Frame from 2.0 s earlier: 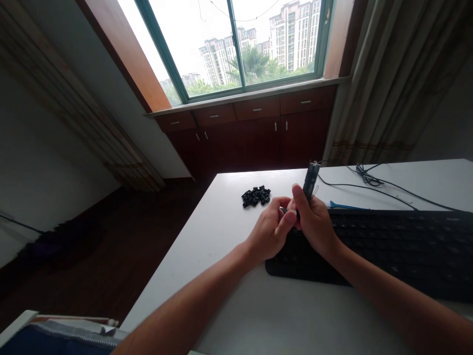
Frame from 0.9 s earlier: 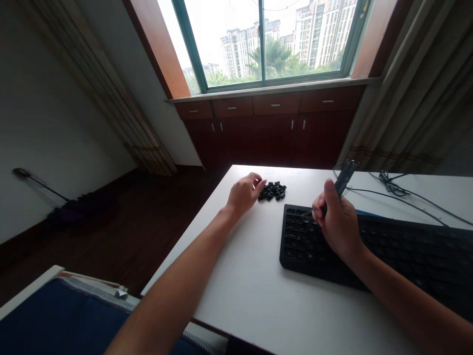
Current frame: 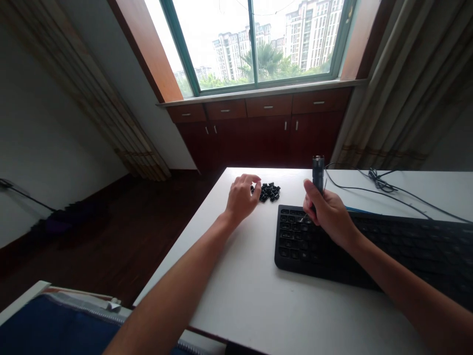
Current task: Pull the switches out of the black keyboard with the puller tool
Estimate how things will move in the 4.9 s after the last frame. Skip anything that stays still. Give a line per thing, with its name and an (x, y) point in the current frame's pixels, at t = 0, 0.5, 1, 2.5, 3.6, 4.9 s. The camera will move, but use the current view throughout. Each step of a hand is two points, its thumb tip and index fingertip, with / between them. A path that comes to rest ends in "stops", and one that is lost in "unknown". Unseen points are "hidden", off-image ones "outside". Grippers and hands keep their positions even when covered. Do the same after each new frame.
dark grey keycap and switch puller: (318, 180) (309, 188) (307, 189) (305, 186) (327, 189) (311, 189)
left hand: (259, 183)/(261, 182) (295, 210)/(302, 204) (295, 212)/(302, 208) (313, 198)/(318, 199) (321, 209)/(321, 213) (332, 247)/(312, 200)
right hand: (305, 183)/(310, 209) (298, 192)/(308, 213) (297, 196)/(307, 214) (294, 192)/(300, 210) (303, 191)/(313, 211) (298, 194)/(308, 211)

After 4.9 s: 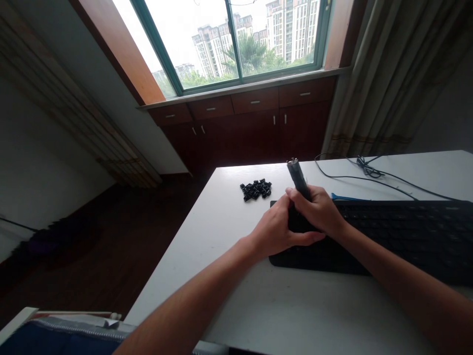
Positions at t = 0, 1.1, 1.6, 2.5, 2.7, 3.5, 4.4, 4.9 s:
dark grey keycap and switch puller: (300, 182) (300, 181) (314, 177) (303, 183) (301, 187) (297, 183) (303, 180) (316, 173)
left hand: (324, 239)/(303, 193) (312, 228)/(306, 212) (320, 220)/(306, 214) (309, 233)/(300, 201) (309, 232)/(299, 204) (294, 221)/(297, 222) (315, 227)/(308, 203) (320, 236)/(308, 206)
right hand: (288, 189)/(299, 205) (286, 186)/(296, 206) (296, 178)/(304, 203) (291, 191)/(300, 203) (290, 196)/(300, 207) (283, 192)/(295, 212) (291, 185)/(296, 202) (303, 173)/(305, 197)

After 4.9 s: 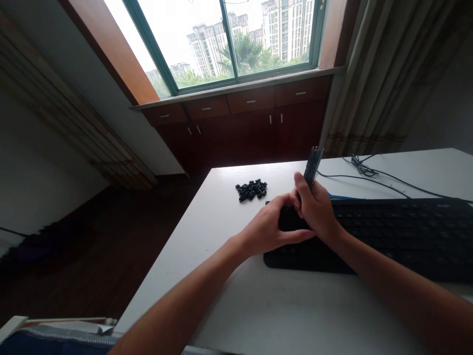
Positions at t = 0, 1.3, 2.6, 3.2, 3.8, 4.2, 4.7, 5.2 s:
dark grey keycap and switch puller: (310, 174) (296, 181) (295, 184) (300, 186) (307, 180) (318, 177) (315, 178) (312, 179)
left hand: (314, 237)/(302, 207) (284, 218)/(293, 210) (290, 222)/(291, 210) (292, 219)/(296, 206) (292, 214)/(297, 207) (293, 226)/(291, 212) (256, 188)/(257, 187) (248, 186)/(247, 186)
right hand: (296, 174)/(299, 198) (285, 189)/(299, 209) (280, 188)/(288, 209) (284, 190)/(291, 209) (290, 182)/(296, 204) (298, 177)/(303, 204) (296, 179)/(301, 205) (293, 180)/(298, 207)

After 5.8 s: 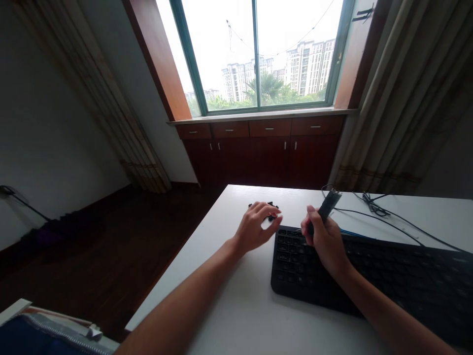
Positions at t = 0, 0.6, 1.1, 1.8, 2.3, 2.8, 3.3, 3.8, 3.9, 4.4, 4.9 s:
dark grey keycap and switch puller: (325, 209) (326, 212) (323, 213) (317, 212) (318, 211) (319, 212) (324, 212) (324, 212) (325, 212) (333, 203) (331, 209)
left hand: (281, 219)/(281, 214) (294, 230)/(295, 226) (289, 224)/(294, 228) (294, 231)/(292, 229) (295, 230)/(289, 231) (294, 229)/(285, 232) (297, 234)/(290, 234) (298, 233)/(290, 233) (297, 232)/(290, 233) (296, 232)/(296, 227) (297, 235)/(297, 234)
right hand: (309, 207)/(305, 230) (320, 204)/(304, 218) (307, 207)/(309, 211) (302, 210)/(300, 202) (304, 210)/(298, 203) (305, 210)/(300, 207) (311, 207)/(307, 206) (311, 207)/(307, 207) (310, 207)/(307, 207) (319, 197)/(315, 200) (314, 213)/(317, 217)

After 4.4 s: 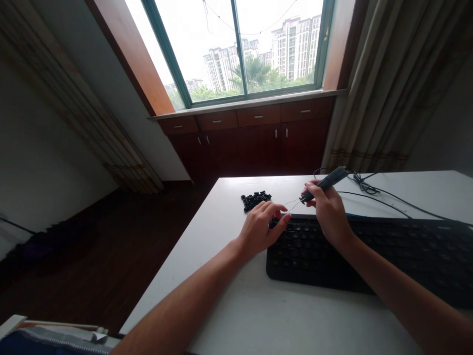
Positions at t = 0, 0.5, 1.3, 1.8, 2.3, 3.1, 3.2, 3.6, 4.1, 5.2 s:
dark grey keycap and switch puller: (323, 185) (321, 192) (332, 193) (333, 192) (327, 193) (314, 201) (312, 202) (316, 195) (316, 198) (316, 201)
left hand: (289, 218)/(288, 213) (290, 221)/(290, 220) (291, 224)/(291, 223) (300, 276)/(306, 222) (299, 290)/(305, 215) (300, 279)/(303, 219) (302, 264)/(302, 221) (303, 253)/(301, 218) (302, 253)/(302, 222) (301, 258)/(300, 222)
right hand: (309, 181)/(306, 185) (305, 198)/(308, 201) (321, 186)/(318, 197) (321, 185)/(320, 191) (316, 190)/(312, 196) (300, 207)/(298, 207) (299, 209)/(298, 209) (305, 201)/(304, 207) (304, 213)/(308, 206) (299, 208)/(305, 207)

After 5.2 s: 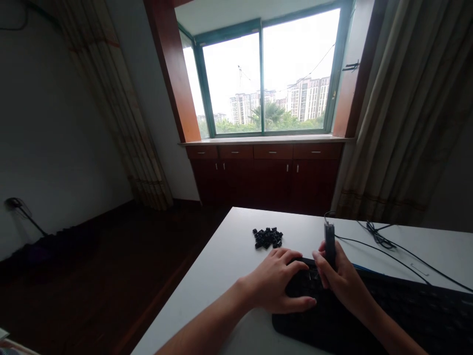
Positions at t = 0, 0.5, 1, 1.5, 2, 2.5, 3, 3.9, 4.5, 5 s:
dark grey keycap and switch puller: (330, 248) (328, 246) (326, 247) (327, 243) (322, 247) (330, 243) (321, 240) (319, 238) (325, 238) (324, 240)
left hand: (316, 312)/(314, 268) (316, 310)/(314, 270) (313, 284)/(312, 271) (303, 270)/(312, 267) (307, 272)/(311, 271) (306, 272)/(311, 270) (308, 270)/(311, 270) (315, 281)/(312, 271) (311, 280)/(312, 269) (310, 281)/(312, 270)
right hand: (313, 253)/(318, 252) (317, 249)/(317, 256) (315, 248)/(315, 260) (318, 246)/(320, 260) (313, 250)/(313, 263) (320, 244)/(320, 258) (312, 245)/(312, 251) (309, 243)/(312, 251) (313, 241)/(316, 253) (312, 242)/(317, 254)

